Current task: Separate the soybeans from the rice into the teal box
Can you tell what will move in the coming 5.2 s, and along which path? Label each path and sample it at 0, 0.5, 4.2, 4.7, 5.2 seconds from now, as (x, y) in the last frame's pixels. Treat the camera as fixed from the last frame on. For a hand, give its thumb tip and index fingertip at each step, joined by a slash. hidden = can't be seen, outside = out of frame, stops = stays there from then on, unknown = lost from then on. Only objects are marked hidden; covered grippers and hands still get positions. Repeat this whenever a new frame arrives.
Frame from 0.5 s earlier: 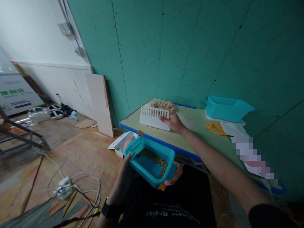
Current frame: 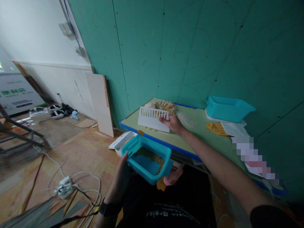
teal plastic box with soybeans: hidden (145, 157) hidden (156, 163) (160, 164)
white slotted plastic divider: (154, 119) (153, 121) (162, 121) (177, 128) (181, 141)
right hand: (156, 120)/(158, 121) (155, 126)/(157, 126) (168, 124)/(170, 121) (183, 134)/(185, 135) (189, 148)/(186, 149)

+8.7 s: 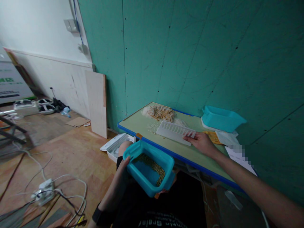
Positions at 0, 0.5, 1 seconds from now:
white slotted plastic divider: (176, 132) (166, 130) (165, 133)
right hand: (183, 137)/(181, 138) (173, 134)/(172, 134) (172, 137)/(171, 138)

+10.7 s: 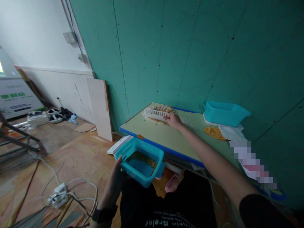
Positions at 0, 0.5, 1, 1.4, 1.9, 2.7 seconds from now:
right hand: (164, 117)/(164, 118) (160, 115)/(159, 113) (161, 117)/(159, 117) (162, 120)/(161, 119) (161, 122)/(163, 121) (159, 120)/(161, 124)

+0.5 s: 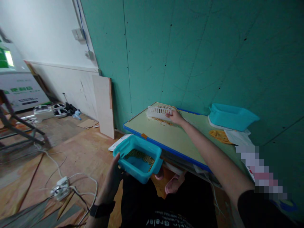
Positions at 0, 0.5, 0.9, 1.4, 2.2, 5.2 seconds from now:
teal plastic box with soybeans: (138, 158) (134, 157) (136, 157) (137, 158) (138, 158) (147, 162)
white slotted plastic divider: (160, 113) (159, 116) (161, 118) (162, 120) (157, 117) (160, 129)
left hand: (120, 153)/(124, 155) (118, 152)/(122, 152) (119, 153)/(123, 151) (119, 154)/(123, 150) (121, 153)/(125, 154) (128, 153)/(132, 151)
right hand: (165, 115)/(163, 113) (165, 117)/(163, 117) (166, 120)/(165, 119) (166, 122)/(168, 122) (163, 120)/(165, 124) (167, 133)/(171, 135)

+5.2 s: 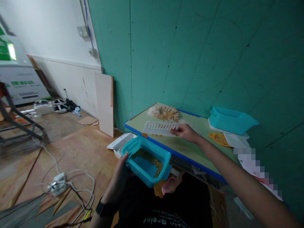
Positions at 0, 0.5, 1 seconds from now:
teal plastic box with soybeans: (146, 161) (151, 162) (156, 166)
white slotted plastic divider: (161, 129) (165, 137) (179, 127)
left hand: (128, 151)/(132, 150) (133, 152)/(135, 150) (137, 154)/(142, 151)
right hand: (168, 133)/(172, 136) (174, 143)/(172, 146) (187, 133)/(186, 138)

